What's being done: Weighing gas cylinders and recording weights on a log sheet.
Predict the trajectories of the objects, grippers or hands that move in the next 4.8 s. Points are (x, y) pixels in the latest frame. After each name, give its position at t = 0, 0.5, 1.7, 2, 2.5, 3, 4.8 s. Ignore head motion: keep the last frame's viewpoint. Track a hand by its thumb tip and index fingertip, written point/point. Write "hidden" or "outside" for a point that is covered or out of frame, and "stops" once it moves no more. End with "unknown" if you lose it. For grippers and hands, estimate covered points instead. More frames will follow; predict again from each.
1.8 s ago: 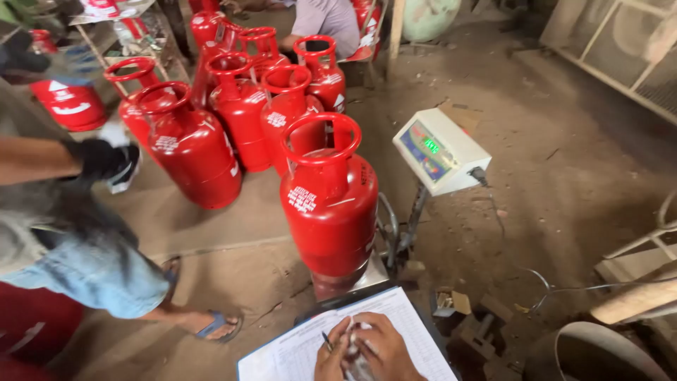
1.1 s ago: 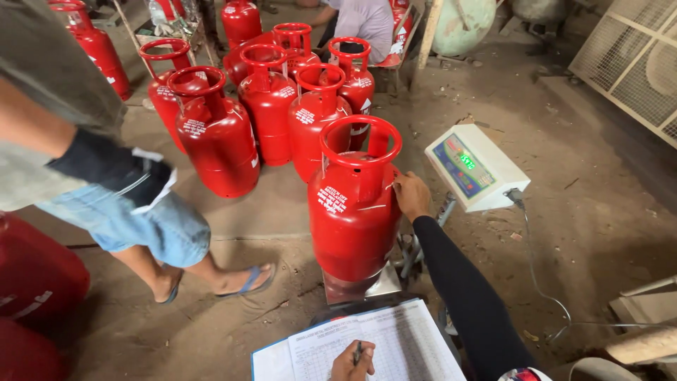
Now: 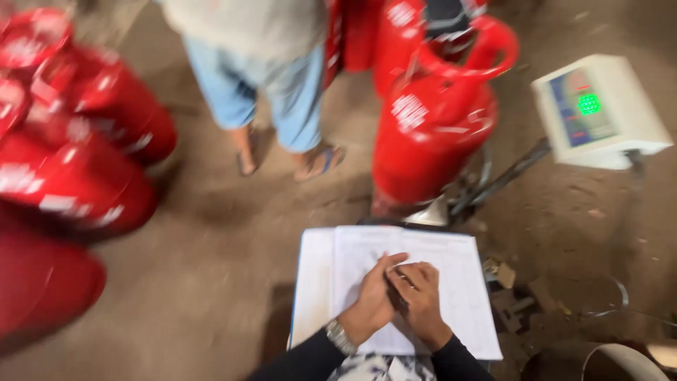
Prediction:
black pen: (403, 278) (395, 307) (447, 340) (446, 340) (448, 342) (450, 340) (421, 322)
printed log sheet: (413, 291) (409, 287) (426, 272) stops
left hand: (380, 254)/(402, 254) (333, 266)/(328, 254) (421, 279)/(425, 252) (417, 282)/(422, 251) (418, 282)/(423, 249) (417, 281)/(422, 249) (448, 96)/(436, 76)
right hand: (389, 287)/(389, 270) (374, 337)/(384, 298) (433, 325)/(432, 321) (431, 326)/(434, 329) (431, 325)/(435, 330) (433, 323)/(437, 328) (421, 318)/(423, 326)

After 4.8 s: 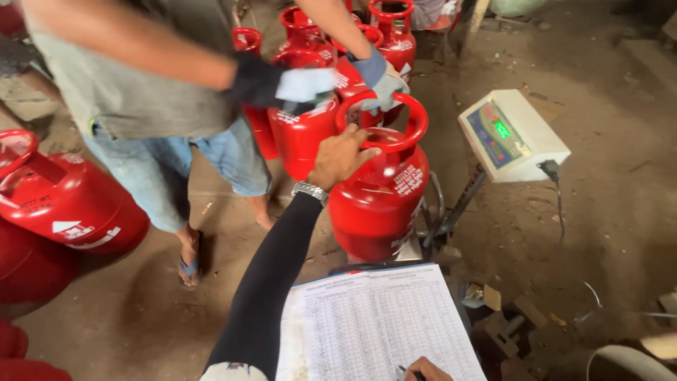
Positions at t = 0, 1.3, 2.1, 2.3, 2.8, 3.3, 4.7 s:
black pen: (410, 373) (425, 350) (363, 301) (366, 300) (375, 299) (374, 297) (451, 357)
white chalk stick: hidden (387, 312) (421, 300) (417, 259) (408, 170) (412, 176) hidden
red gas cylinder: (378, 190) (362, 186) stops
left hand: (378, 152)/(365, 136) (386, 288)/(395, 297) (375, 297)/(383, 301) (380, 297)/(387, 303) (387, 298)/(390, 302) (385, 295)/(385, 306) (395, 361)/(386, 341)
right hand: (410, 368)/(412, 377) (414, 339)/(416, 332) (409, 292)/(407, 277) (419, 268)/(417, 254) (409, 169)/(413, 166) (416, 174)/(417, 174) (427, 366)/(450, 338)

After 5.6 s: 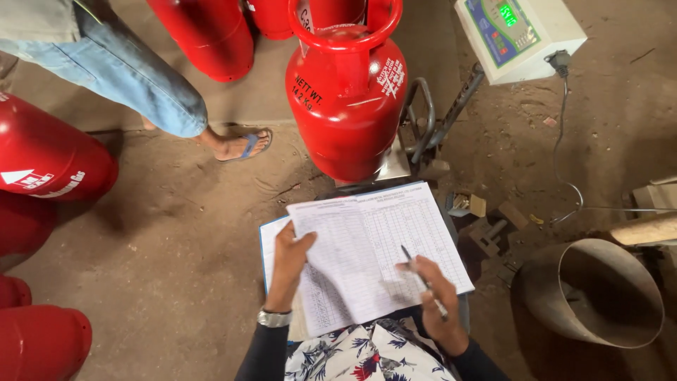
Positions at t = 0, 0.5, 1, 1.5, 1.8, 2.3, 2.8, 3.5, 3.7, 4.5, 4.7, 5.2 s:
black pen: (423, 282) (420, 258) (422, 259) (422, 260) (424, 257) (432, 260) (391, 264) (358, 225) (361, 228) (328, 213) (328, 169) (330, 45)
white chalk stick: hidden hidden hidden hidden hidden hidden (379, 259) (417, 220) (408, 223) (403, 217) (405, 220) (411, 223)
red gas cylinder: (48, 153) (48, 153) (48, 153) (48, 153) (48, 153) (48, 153) (48, 153) (48, 153) (48, 153) (48, 153) (48, 153) (356, 97)
left hand: (317, 234)/(317, 221) (299, 239)/(291, 225) (299, 241)/(291, 220) (299, 241)/(292, 223) (299, 241)/(293, 224) (302, 243)/(290, 224) (374, 244)/(379, 242) (365, 228)/(370, 226) (370, 231)/(371, 232) (343, 202)/(349, 207) (300, 151)/(302, 140) (337, 42)/(325, 27)
right hand: (423, 289)/(406, 266) (410, 252)/(412, 252) (412, 251)/(413, 257) (414, 251)/(414, 257) (415, 252)/(415, 258) (424, 253)/(422, 259) (385, 264)/(385, 251) (406, 219)/(406, 213) (402, 223)/(403, 221) (399, 219)/(403, 216) (399, 221)/(402, 219) (403, 224)/(405, 222)

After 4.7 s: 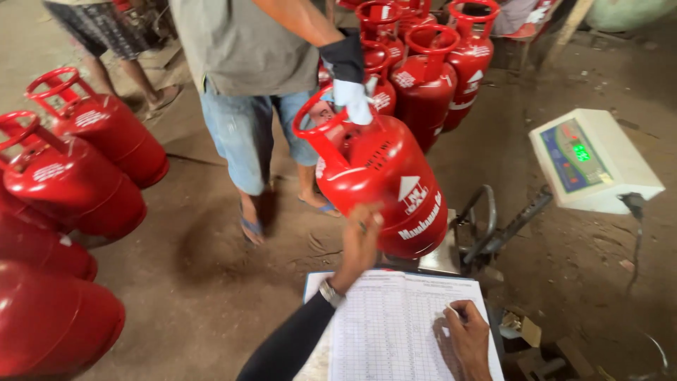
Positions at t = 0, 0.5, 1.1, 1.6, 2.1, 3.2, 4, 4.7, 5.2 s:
black pen: (394, 239) (420, 143) (456, 149) (427, 228) (399, 302) (414, 312) (386, 323) (446, 372) (441, 378)
white chalk stick: (453, 311) (459, 316) (459, 315) (459, 311) (466, 314) (477, 175) hidden hidden hidden
red gas cylinder: (381, 180) (430, 186) (441, 191) (443, 191) (424, 194) stops
left hand: (379, 217)/(381, 209) (427, 142)/(419, 130) (459, 152)/(450, 140) (446, 141)/(443, 119) (413, 301)/(418, 310) (427, 311)/(423, 320) (386, 308)/(411, 313) (410, 341)/(418, 303) (409, 340)/(417, 295)
right hand: (447, 311)/(450, 310) (451, 314)/(453, 313) (452, 313)/(453, 311) (451, 308)/(450, 297) (460, 312)/(457, 301) (479, 174)/(480, 173) (392, 336)/(389, 319) (440, 367)/(434, 358) (426, 364)/(427, 368)

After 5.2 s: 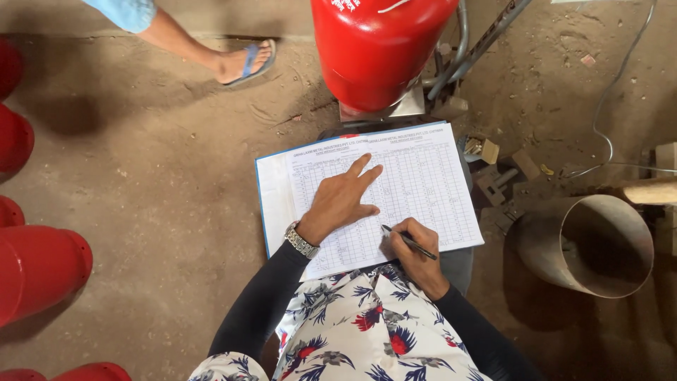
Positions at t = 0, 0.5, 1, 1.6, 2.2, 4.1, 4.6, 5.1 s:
black pen: (409, 242) (413, 242) (412, 239) (423, 245) (378, 197) hidden hidden (369, 164)
left hand: (375, 214)/(380, 167) (376, 213)/(378, 163) (375, 213)/(377, 163) (378, 207)/(370, 173) (390, 174)/(401, 176) unknown
right hand: (394, 233)/(395, 236) (396, 231)/(397, 236) (396, 228)/(397, 233) (410, 235)/(407, 240) (392, 199)/(395, 178) unknown

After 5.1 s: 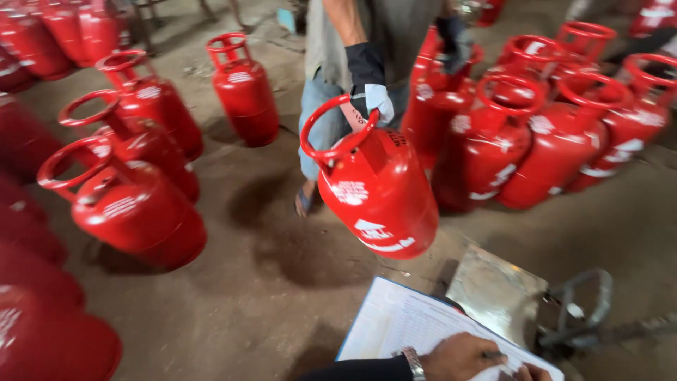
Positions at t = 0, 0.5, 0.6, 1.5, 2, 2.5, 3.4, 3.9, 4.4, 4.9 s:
black pen: (492, 355) (523, 313) (530, 305) (591, 223) (605, 223) (554, 275) (477, 355) (480, 357) (472, 350) (448, 378)
white chalk stick: hidden hidden hidden hidden hidden hidden (584, 270) (569, 268) (552, 303) hidden
red gas cylinder: (376, 188) (376, 188) (376, 188) (535, 261) (526, 257) (521, 252) stops
left hand: (501, 364)/(493, 363) (516, 277)/(520, 255) (527, 246)/(528, 224) (591, 230)/(579, 213) (609, 234)/(578, 229) (511, 274)/(515, 292) (493, 364)/(483, 372) (496, 366)/(483, 375) (488, 352)/(483, 366) (444, 344)/(470, 367)
right hand: (523, 365)/(523, 363) (516, 372)/(514, 370) (516, 372)/(513, 371) (521, 374)/(521, 370) (518, 373)/(518, 370) (519, 373)/(519, 364) (585, 268)/(590, 269) (573, 267)/(574, 268) (541, 298)/(547, 294) (448, 380)/(454, 366)

